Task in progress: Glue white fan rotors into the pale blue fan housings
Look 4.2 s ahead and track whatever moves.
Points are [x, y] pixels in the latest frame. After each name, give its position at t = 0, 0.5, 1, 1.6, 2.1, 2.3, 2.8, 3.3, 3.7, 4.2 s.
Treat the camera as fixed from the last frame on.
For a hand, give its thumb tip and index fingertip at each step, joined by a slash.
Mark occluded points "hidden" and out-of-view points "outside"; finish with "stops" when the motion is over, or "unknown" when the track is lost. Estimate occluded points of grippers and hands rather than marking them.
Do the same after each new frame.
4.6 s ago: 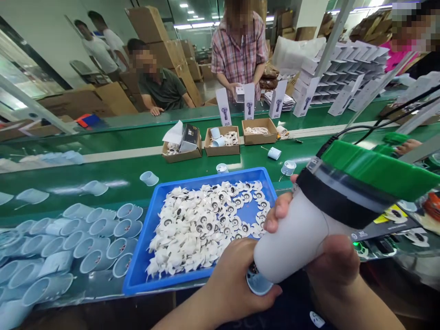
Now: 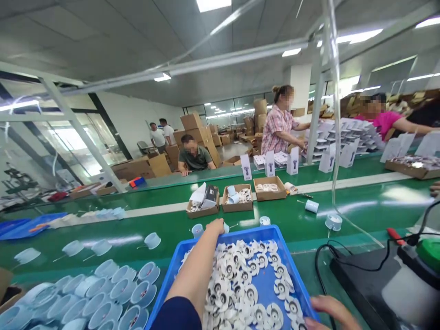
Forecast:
white glue dispenser bottle with green lid: [416, 282] [414, 297] [411, 316] [325, 286] [358, 288] [402, 300] [404, 292] stops
pale blue fan housing: [224, 228] [233, 230] stops
pale blue fan housing: [197, 230] [203, 224] outside outside outside [200, 314] [199, 312] [179, 304] outside outside
left hand: [231, 215]/[228, 210] [207, 220]/[204, 216] outside/[261, 321] outside outside [220, 316]/[210, 292] [215, 313]/[205, 295] [195, 309]/[174, 290] outside/[236, 318] outside/[246, 326]

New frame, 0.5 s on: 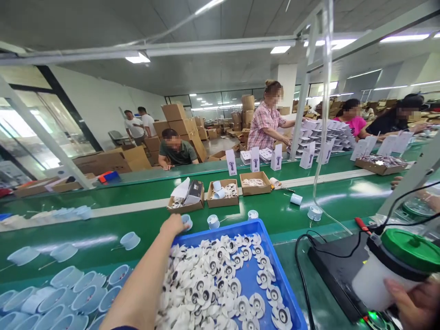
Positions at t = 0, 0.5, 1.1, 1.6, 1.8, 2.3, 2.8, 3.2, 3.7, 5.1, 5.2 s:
white glue dispenser bottle with green lid: [383, 283] [387, 299] [323, 276] [351, 276] [384, 284] [385, 275] stops
pale blue fan housing: [186, 222] [231, 323] outside outside [179, 308] [166, 315] [141, 312] outside outside [221, 309] [219, 304]
white fan rotor: hidden hidden hidden hidden hidden hidden outside outside outside outside [227, 325]
left hand: [190, 218]/[187, 214] outside/[244, 317] outside outside/[271, 328] [201, 317]/[191, 293] [195, 314]/[186, 297] [173, 314]/[149, 296] outside/[218, 318] outside/[228, 324] outside/[229, 304] outside/[226, 299]

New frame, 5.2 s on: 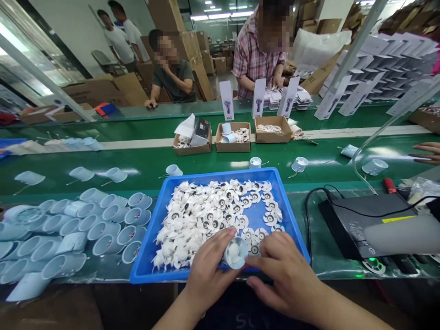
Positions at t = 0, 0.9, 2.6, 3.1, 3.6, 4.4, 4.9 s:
white glue dispenser bottle with green lid: [409, 236] [409, 236] [409, 236] [390, 229] [342, 214] [376, 217] [420, 252]
pale blue fan housing: [235, 253] [260, 245] [217, 164] stops
pale blue fan housing: [174, 171] [174, 171] hidden [200, 199] [276, 289] [219, 244] [182, 238]
white fan rotor: [236, 252] [251, 248] hidden hidden hidden hidden hidden
left hand: [241, 260]/[236, 233] [254, 256]/[252, 228] [201, 159]/[198, 154] [204, 205]/[202, 179] [293, 297]/[285, 265] [228, 256]/[223, 222] [198, 236]/[187, 222]
right hand: [251, 277]/[244, 261] [259, 276]/[254, 251] unknown

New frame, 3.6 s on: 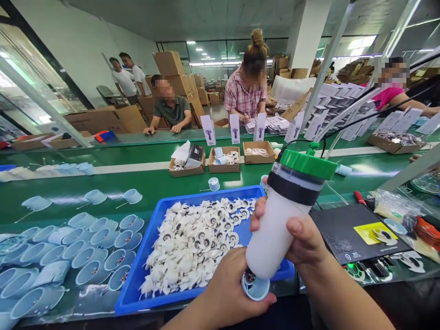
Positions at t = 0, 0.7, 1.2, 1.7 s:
white glue dispenser bottle with green lid: [285, 211] [330, 219] [361, 244] [361, 244]
pale blue fan housing: [255, 284] [206, 256] [170, 253] [168, 251]
left hand: [273, 297]/[266, 268] [218, 270]/[213, 237] [190, 253]/[180, 240] [189, 252]/[181, 238]
right hand: [289, 224]/[261, 213] [321, 223]/[311, 207] [234, 241]/[235, 234] [238, 244]/[235, 246]

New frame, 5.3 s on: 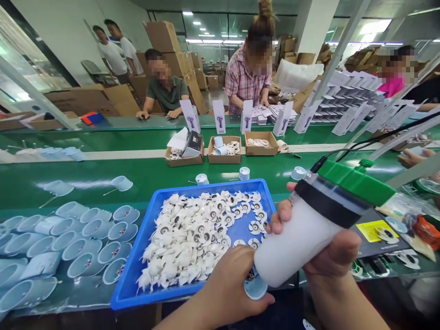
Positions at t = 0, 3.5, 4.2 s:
white glue dispenser bottle with green lid: [313, 223] [377, 237] [377, 237]
pale blue fan housing: [255, 284] [193, 249] [176, 255]
left hand: [266, 300]/[264, 269] [204, 249]/[196, 230] [203, 256]/[196, 234]
right hand: [369, 243]/[300, 184] [268, 254]/[260, 246] [248, 243]/[243, 241]

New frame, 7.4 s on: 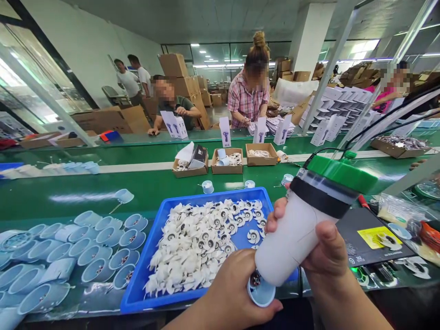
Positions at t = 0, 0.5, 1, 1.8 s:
white glue dispenser bottle with green lid: [302, 220] [328, 221] [325, 220] [325, 220]
pale blue fan housing: [261, 288] [247, 279] [190, 248] [197, 265]
left hand: [276, 307]/[272, 274] [256, 305]/[254, 248] [202, 247]/[194, 235] [204, 275]/[195, 246]
right hand: [328, 230]/[284, 215] [359, 229]/[315, 194] [260, 277]/[255, 259] [236, 263]/[234, 262]

